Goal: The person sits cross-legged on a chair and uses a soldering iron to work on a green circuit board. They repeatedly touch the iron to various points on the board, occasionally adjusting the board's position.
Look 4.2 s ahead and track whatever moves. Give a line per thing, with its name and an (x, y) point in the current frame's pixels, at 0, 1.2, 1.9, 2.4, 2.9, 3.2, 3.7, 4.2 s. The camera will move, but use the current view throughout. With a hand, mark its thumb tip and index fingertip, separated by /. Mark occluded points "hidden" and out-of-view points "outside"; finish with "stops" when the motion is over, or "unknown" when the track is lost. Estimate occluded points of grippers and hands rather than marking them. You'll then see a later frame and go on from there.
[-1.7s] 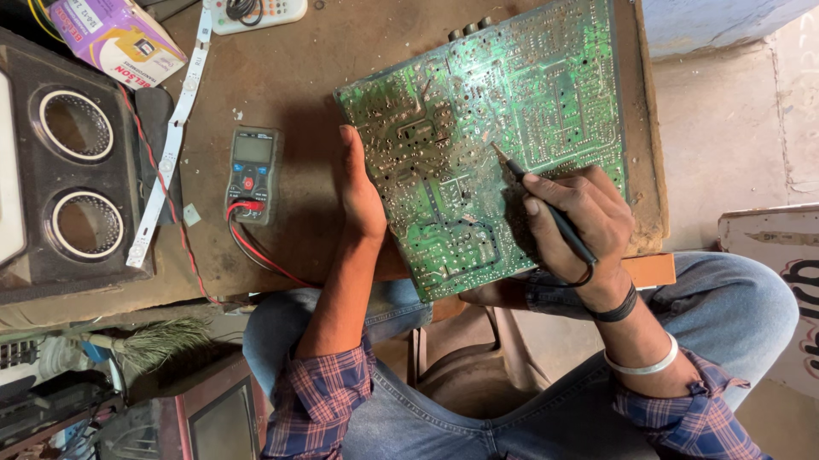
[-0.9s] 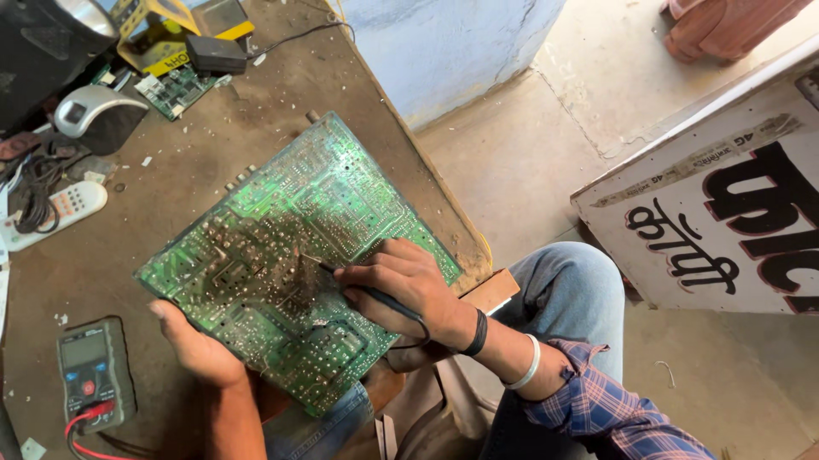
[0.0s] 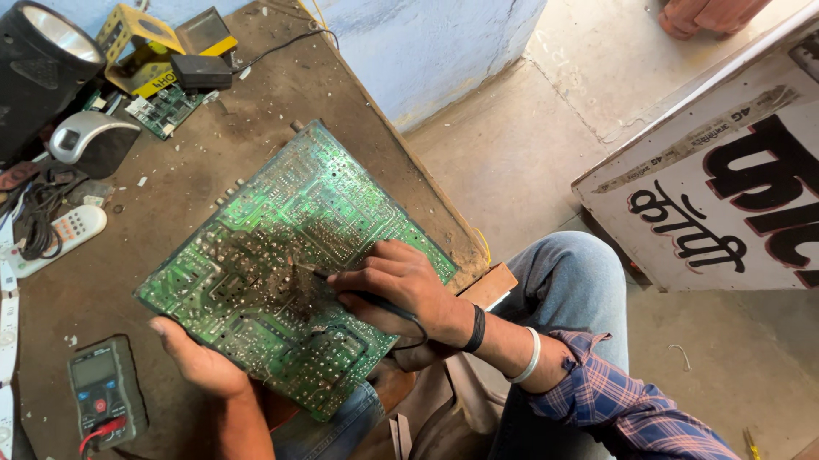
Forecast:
green circuit board: (294, 268) (316, 259) (252, 299) (263, 272) (273, 245) (282, 265) (313, 266) (309, 256)
black pen-shaped probe (soldering iron): (358, 293) (358, 299) (351, 318) (370, 291) (375, 294) (365, 294) (363, 297) (348, 294)
left hand: (154, 327)/(176, 282) (180, 326)/(208, 286) (196, 304)/(187, 279) unknown
right hand: (346, 298)/(335, 284) (338, 297)/(331, 288) (336, 317)/(321, 301) (360, 296)/(347, 275) (361, 295)/(344, 273) (351, 299)/(338, 280) (337, 301)/(330, 290) (333, 294)/(322, 283)

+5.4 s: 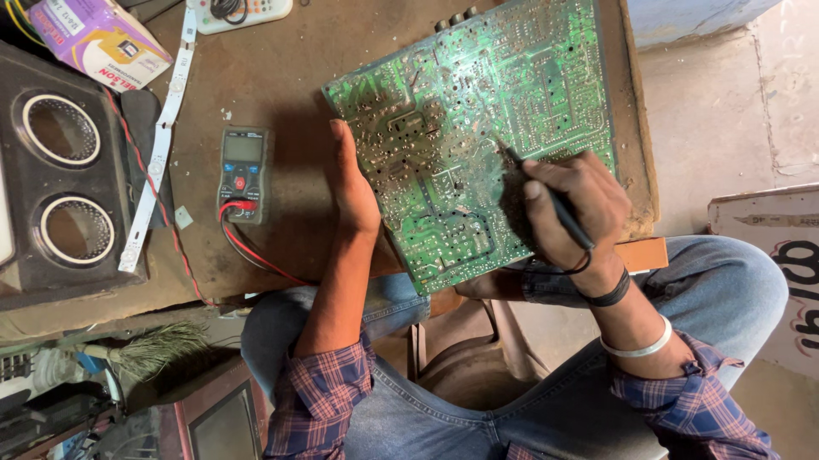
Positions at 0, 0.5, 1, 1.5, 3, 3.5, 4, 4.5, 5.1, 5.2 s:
green circuit board: (476, 141) (475, 140) (476, 138) (477, 135) (445, 151) (460, 136) (477, 119) (365, 144) (433, 141) (432, 136)
black pen-shaped probe (soldering iron): (550, 197) (569, 188) (546, 204) (546, 211) (557, 226) (529, 223) (501, 219) (474, 216) stops
left hand: (339, 131)/(360, 107) (338, 132)/(362, 108) (341, 126)/(365, 103) (347, 129)/(360, 102) (411, 162)/(412, 132) (611, 388)/(629, 401) (536, 371)/(543, 390) (256, 166)/(241, 142) (305, 131)/(322, 106) (306, 131)/(325, 106)
right hand: (530, 177)/(536, 168) (555, 162)/(557, 148) (523, 186)/(531, 161) (514, 182)/(525, 157) (523, 242)/(527, 200) unknown

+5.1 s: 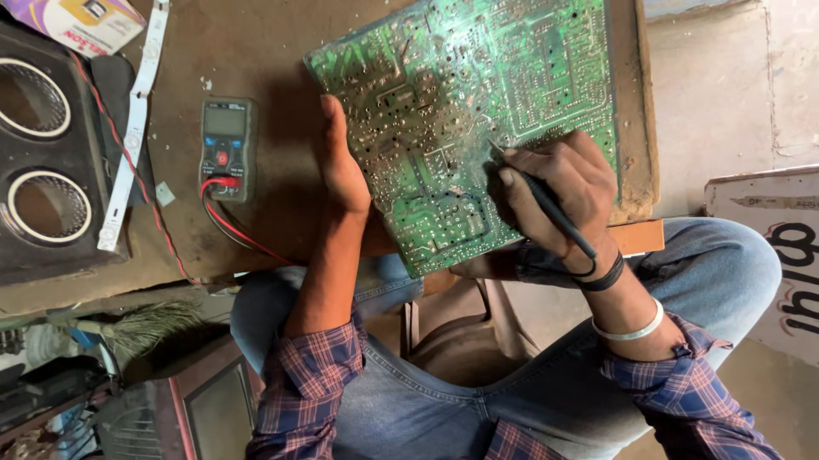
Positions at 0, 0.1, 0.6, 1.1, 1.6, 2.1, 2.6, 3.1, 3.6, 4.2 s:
left hand: (328, 108)/(345, 79) (330, 108)/(349, 79) (332, 102)/(357, 76) (330, 99)/(363, 75) (334, 103)/(360, 78) (338, 102)/(359, 76) (339, 101)/(356, 72) (340, 101)/(353, 69) (337, 101)/(357, 73) (334, 100)/(360, 78)
right hand: (498, 174)/(507, 163) (502, 171)/(509, 158) (504, 171)/(514, 164) (504, 168)/(517, 161) (504, 170)/(514, 161) (504, 166)/(514, 154) (510, 164)/(520, 161) (514, 164)/(523, 161) (511, 164)/(520, 151) (514, 160)/(521, 146)

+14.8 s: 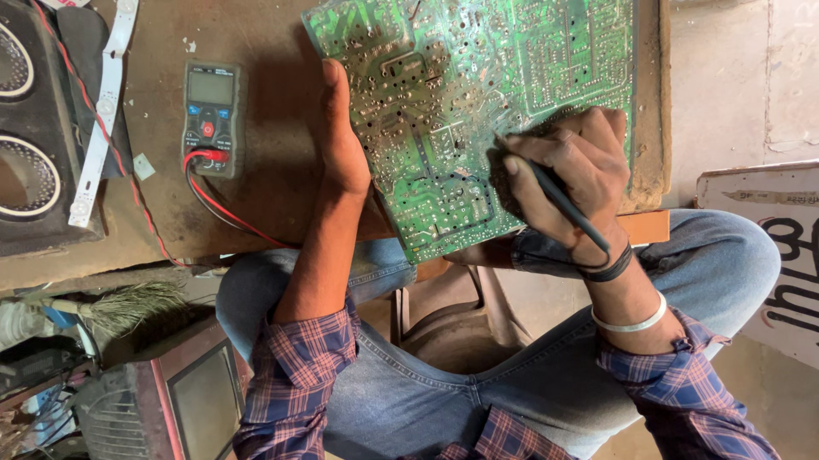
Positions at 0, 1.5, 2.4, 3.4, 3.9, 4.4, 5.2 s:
black pen-shaped probe (soldering iron): (550, 190) (549, 184) (549, 189) (557, 200) (588, 181) (583, 195) (572, 197)
right hand: (509, 158)/(514, 146) (508, 157)/(515, 139) (507, 158)/(516, 144) (515, 165)/(524, 157) (558, 133)/(579, 124) (546, 151)/(552, 145) (531, 155)/(537, 154)

